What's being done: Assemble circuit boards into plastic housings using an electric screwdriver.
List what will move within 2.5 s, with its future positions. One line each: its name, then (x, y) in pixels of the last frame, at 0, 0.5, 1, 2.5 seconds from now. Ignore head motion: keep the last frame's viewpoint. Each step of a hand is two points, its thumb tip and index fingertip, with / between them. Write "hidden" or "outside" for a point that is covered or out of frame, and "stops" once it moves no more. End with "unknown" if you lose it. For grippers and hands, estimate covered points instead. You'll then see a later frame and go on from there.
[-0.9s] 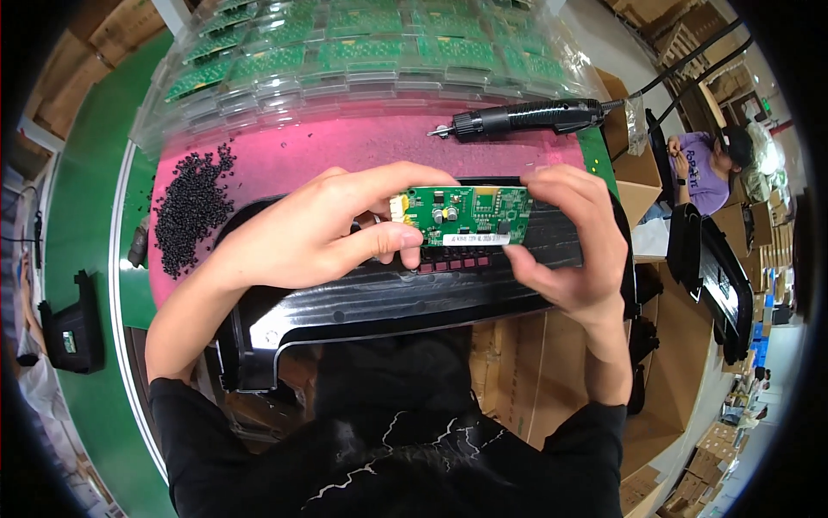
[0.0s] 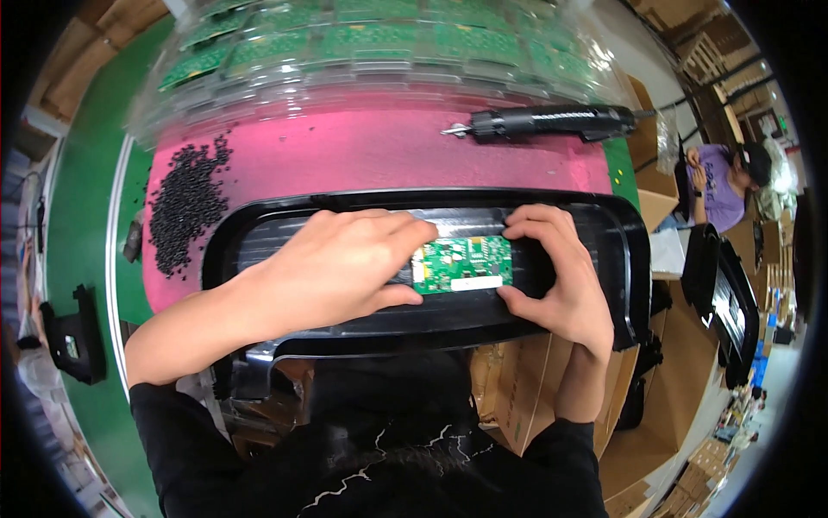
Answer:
green circuit board with white label: (463, 264) (427, 281) stops
black electric screwdriver: (546, 123) (546, 123) (564, 117) (631, 408)
left hand: (409, 296)/(430, 234) (352, 141)/(354, 105) (239, 149)/(242, 137) (375, 266)/(397, 252)
right hand: (511, 290)/(515, 237) (544, 287)/(549, 211) (618, 111)/(636, 91) (701, 495)/(757, 365)

